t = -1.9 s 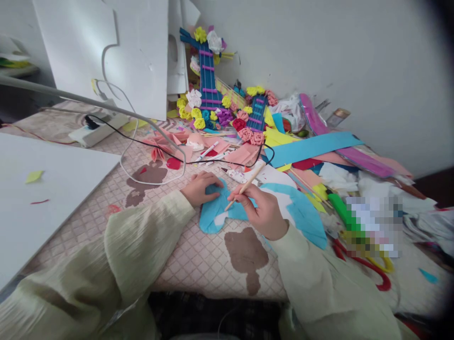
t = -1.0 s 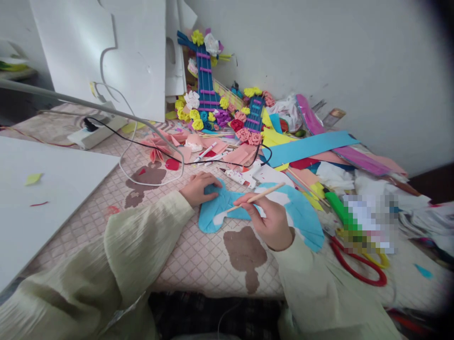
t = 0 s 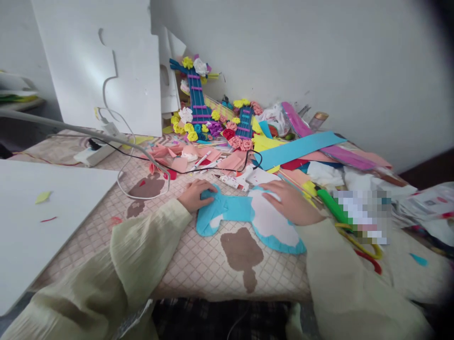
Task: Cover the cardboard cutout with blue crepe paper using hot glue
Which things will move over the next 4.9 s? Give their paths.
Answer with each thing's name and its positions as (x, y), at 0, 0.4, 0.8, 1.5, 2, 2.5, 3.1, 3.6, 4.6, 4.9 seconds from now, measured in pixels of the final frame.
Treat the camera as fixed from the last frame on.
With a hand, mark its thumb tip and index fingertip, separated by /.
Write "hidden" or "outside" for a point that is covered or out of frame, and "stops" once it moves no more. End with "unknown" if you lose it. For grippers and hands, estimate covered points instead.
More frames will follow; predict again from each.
cardboard cutout covered in blue crepe paper: (255, 212) (255, 212) (255, 212) (255, 212) (255, 212) (255, 212) (260, 213) (257, 254) (248, 222) (246, 222)
white hot glue gun: (235, 182) (235, 182) (235, 182) (235, 182) (235, 182) (235, 182) (258, 159) (308, 138) (250, 192) (250, 193)
left hand: (213, 200)/(216, 193) (212, 198)/(217, 187) (208, 196)/(209, 195) (212, 196)/(210, 197) (211, 197)/(211, 191) (200, 187)/(204, 186) (205, 189)/(208, 185) (201, 183)/(204, 181) (214, 204)/(208, 201) (216, 205)/(209, 202)
right hand: (264, 195)/(257, 187) (219, 208)/(213, 206) (220, 208)/(212, 206) (223, 206)/(211, 203) (246, 190)/(234, 187) unknown

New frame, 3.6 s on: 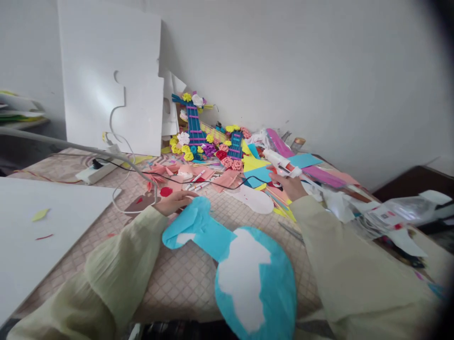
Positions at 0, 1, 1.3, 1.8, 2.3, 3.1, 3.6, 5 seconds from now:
cardboard cutout covered in blue crepe paper: (238, 257) (235, 235) (233, 235) (232, 231) (227, 235) stops
white hot glue gun: (282, 163) (240, 208) (239, 209) (235, 217) (232, 217) (232, 217) (232, 217) (235, 214)
left hand: (195, 200)/(198, 198) (207, 219)/(201, 217) (208, 221)/(202, 218) (205, 217)/(201, 219) stops
right hand: (268, 175)/(268, 173) (237, 212)/(235, 206) (237, 213)/(235, 208) (235, 213)/(232, 216) (231, 214)/(231, 216) (229, 214)/(235, 217) (230, 214)/(235, 217) (234, 211)/(241, 213)

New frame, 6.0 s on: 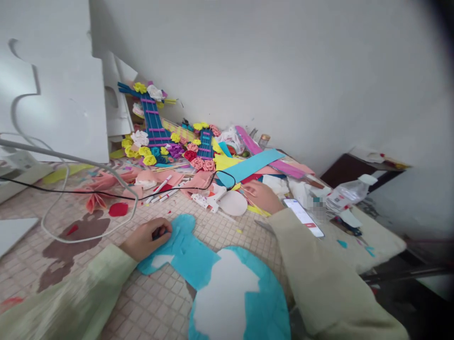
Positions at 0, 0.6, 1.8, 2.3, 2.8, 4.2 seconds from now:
thin wooden stick: hidden (255, 202) (203, 217) (203, 220) (208, 221) (210, 224)
left hand: (171, 235)/(170, 235) (171, 238)/(169, 236) (173, 240)/(169, 225) (173, 240)/(170, 227) (174, 240)/(171, 227) (174, 240)/(174, 231)
right hand: (246, 195)/(241, 192) (257, 203)/(254, 203) (213, 216)/(204, 219) (215, 219)/(207, 220) (218, 221)/(212, 222) (219, 227)/(212, 228)

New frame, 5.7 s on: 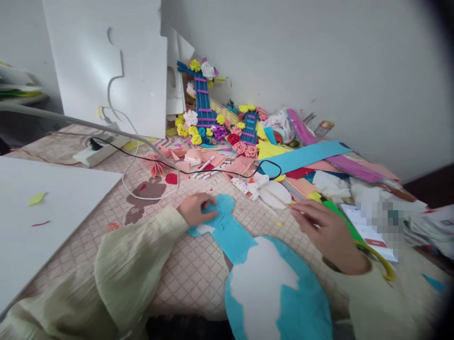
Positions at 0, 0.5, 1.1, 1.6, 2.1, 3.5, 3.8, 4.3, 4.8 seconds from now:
thin wooden stick: (287, 205) (314, 233) (307, 219) hidden hidden hidden hidden hidden hidden
white hot glue gun: (249, 187) (249, 187) (249, 187) (249, 187) (243, 189) (263, 205) (253, 220) (247, 225) (243, 224)
left hand: (215, 212)/(214, 206) (206, 206)/(208, 201) (203, 227)/(206, 204) (206, 228)/(209, 205) (208, 231)/(210, 206) (213, 217)/(213, 215) (213, 213)/(212, 215) stops
right hand: (293, 215)/(286, 211) (321, 243)/(310, 232) (311, 212)/(303, 211) (276, 196)/(268, 188) (260, 189)/(248, 184) (260, 209)/(255, 200) (256, 212)/(249, 210) (250, 216)/(251, 219) (247, 216)/(251, 220)

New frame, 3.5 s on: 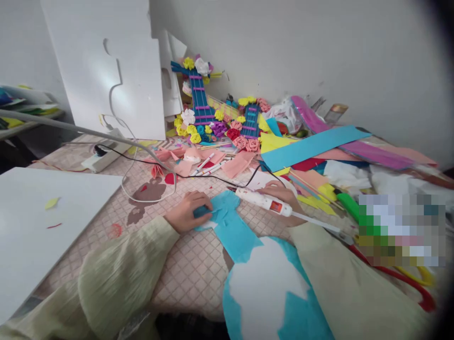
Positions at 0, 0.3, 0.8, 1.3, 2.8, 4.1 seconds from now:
white hot glue gun: (264, 201) (253, 217) (246, 223) (243, 222) (237, 226) (243, 222)
right hand: (259, 205)/(255, 196) (255, 209)/(248, 207) (249, 213)/(251, 217) (245, 214)/(251, 217) (241, 216)/(247, 222) (247, 213)/(256, 220)

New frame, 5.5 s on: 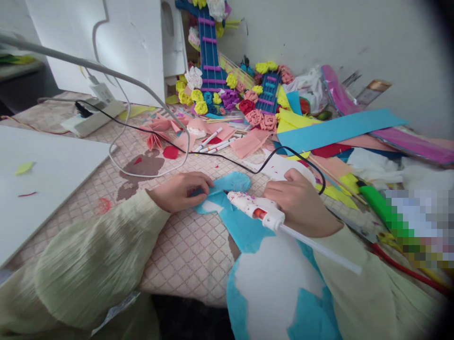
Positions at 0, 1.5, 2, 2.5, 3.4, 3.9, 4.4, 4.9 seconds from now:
thin wooden stick: hidden hidden hidden hidden (334, 222) (334, 222) (359, 232) (347, 148)
white hot glue gun: (256, 209) hidden (293, 184) (305, 176) (280, 168) (289, 166) stops
left hand: (207, 196)/(209, 198) (218, 192)/(216, 194) (217, 193)/(217, 194) (214, 189)/(217, 190) (212, 190)/(216, 192) (212, 189)/(216, 192) (212, 189)/(217, 191) (212, 197)/(217, 193)

